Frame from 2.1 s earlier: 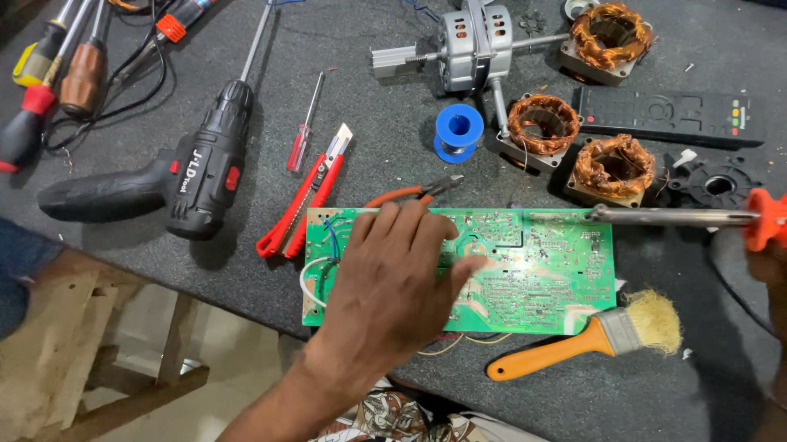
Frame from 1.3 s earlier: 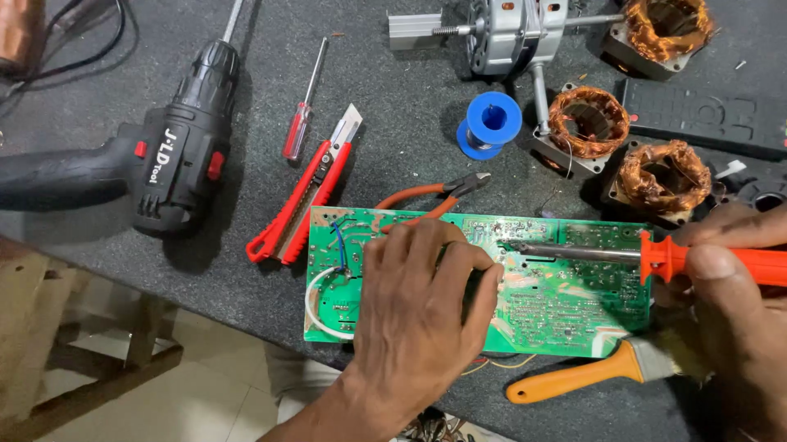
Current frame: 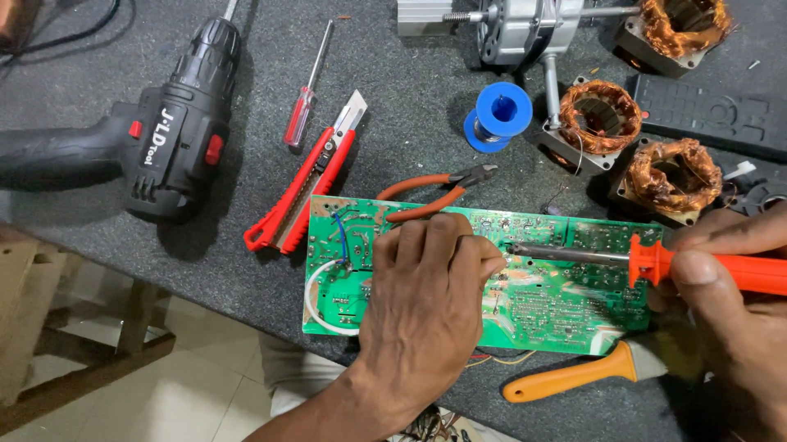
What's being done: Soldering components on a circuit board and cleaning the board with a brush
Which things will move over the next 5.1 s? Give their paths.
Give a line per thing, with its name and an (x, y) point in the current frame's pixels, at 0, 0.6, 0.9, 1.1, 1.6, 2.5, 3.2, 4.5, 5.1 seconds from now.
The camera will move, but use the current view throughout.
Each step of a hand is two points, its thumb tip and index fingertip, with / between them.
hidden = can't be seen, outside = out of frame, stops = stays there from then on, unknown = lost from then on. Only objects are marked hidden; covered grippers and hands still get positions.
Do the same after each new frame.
soldering iron with orange-red handle: (648, 262) (646, 262) (645, 262) (644, 259) (645, 261) (658, 254) (640, 286) (628, 287) (636, 277)
right hand: (690, 256)/(704, 246) (674, 254)/(693, 247) (670, 255)/(698, 246) (672, 251)/(698, 244) (666, 252)/(703, 254) (699, 243)/(715, 238) (672, 283)/(692, 267) (645, 285)/(685, 280) (665, 268)/(691, 263)

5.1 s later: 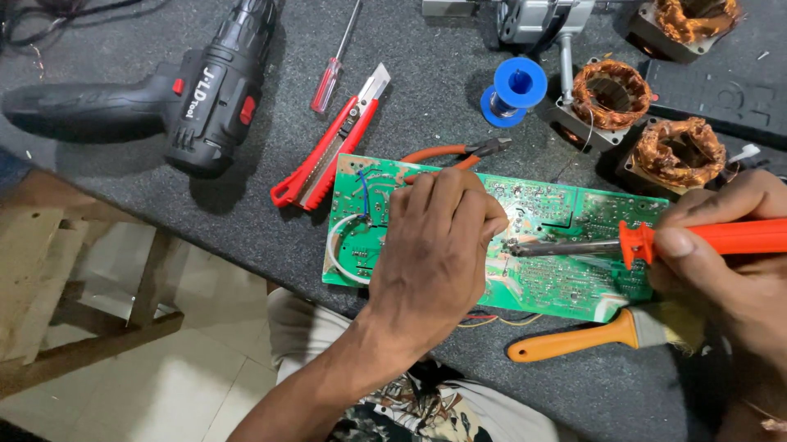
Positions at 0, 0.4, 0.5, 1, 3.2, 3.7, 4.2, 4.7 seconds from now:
soldering iron with orange-red handle: (641, 244) (635, 252) (644, 248) (639, 250) (694, 178) (684, 239) (659, 263) (612, 277)
left hand: (490, 215)/(484, 226) (493, 209)/(485, 226) (491, 209)/(485, 227) (496, 212)/(487, 225) (252, 326)/(256, 320) (368, 332)/(357, 323) (472, 311)/(475, 293) (446, 303)/(450, 281)
right hand: (668, 234)/(694, 230) (664, 243)/(689, 232) (674, 237)/(689, 220) (669, 240)/(690, 224) (754, 162)/(734, 159) (734, 234)/(734, 230) (698, 273)/(712, 238) (635, 287)/(646, 258)

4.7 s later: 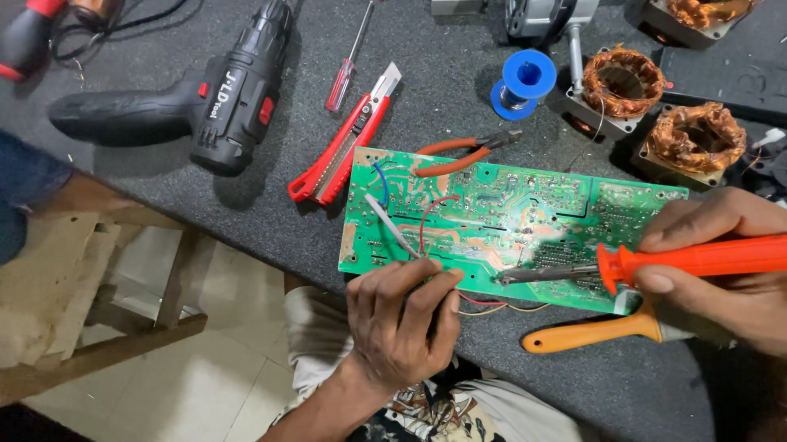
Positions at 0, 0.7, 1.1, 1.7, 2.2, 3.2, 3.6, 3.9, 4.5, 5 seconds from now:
soldering iron with orange-red handle: (622, 268) (617, 274) (618, 275) (613, 275) (621, 280) (629, 279) (622, 287) (628, 287) (632, 273) (636, 263)
left hand: (454, 294)/(457, 272) (440, 297)/(444, 269) stops
right hand: (647, 277)/(657, 248) (640, 288)/(660, 254) (638, 288)/(657, 254) (633, 283)/(656, 264) (640, 287)/(665, 260) (648, 294)/(648, 271) (640, 299)/(642, 281) (651, 291)/(657, 285) (658, 267)/(665, 253) (670, 253)/(671, 233)

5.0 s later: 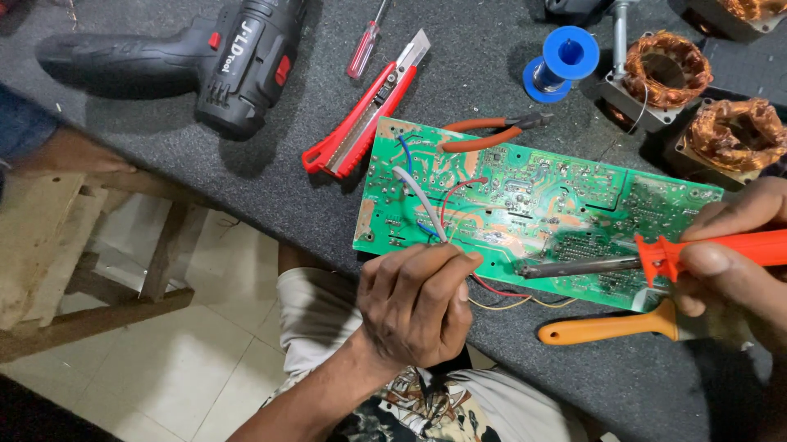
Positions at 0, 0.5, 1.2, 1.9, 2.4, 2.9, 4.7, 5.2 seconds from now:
soldering iron with orange-red handle: (659, 260) (685, 231) (657, 280) (677, 272) (672, 273) (659, 291) (698, 267) (692, 267)
left hand: (459, 287)/(476, 257) (459, 288)/(475, 257) (454, 293)/(478, 259) (453, 298)/(473, 282) (456, 299)/(475, 281) (455, 300)/(473, 282) stops
right hand: (697, 251)/(698, 231) (728, 232)/(718, 276) (695, 302)/(693, 259) (708, 296)/(713, 267) (707, 301)/(709, 263) (696, 314)/(688, 282) (747, 273)/(758, 283) (726, 254)/(744, 257)

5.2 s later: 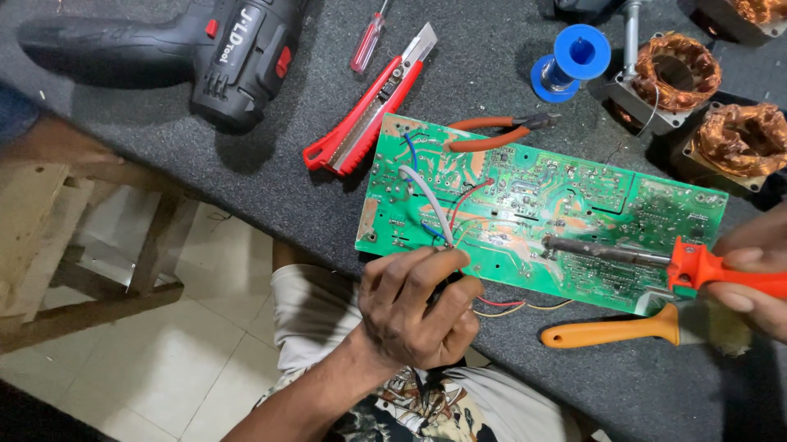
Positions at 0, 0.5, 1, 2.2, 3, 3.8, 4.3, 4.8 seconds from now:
soldering iron with orange-red handle: (686, 264) (703, 260) (695, 262) (692, 259) (691, 265) (689, 270) (697, 266) (701, 269)
right hand: (719, 252)/(736, 255) (754, 262)/(749, 283) (739, 276)/(743, 288) (737, 270)/(755, 300) (737, 285)/(751, 303) (733, 265)/(760, 273) (744, 283)/(760, 307) unknown

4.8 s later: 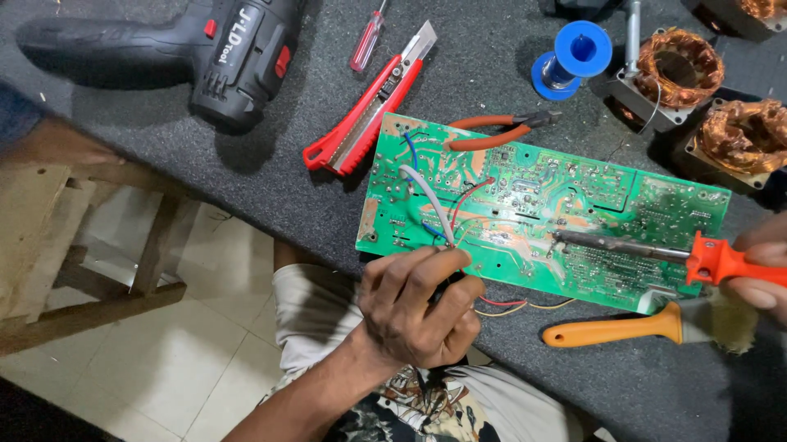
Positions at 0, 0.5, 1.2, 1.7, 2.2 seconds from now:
soldering iron with orange-red handle: (702, 263) (707, 266) (696, 258) (718, 261) (711, 259)

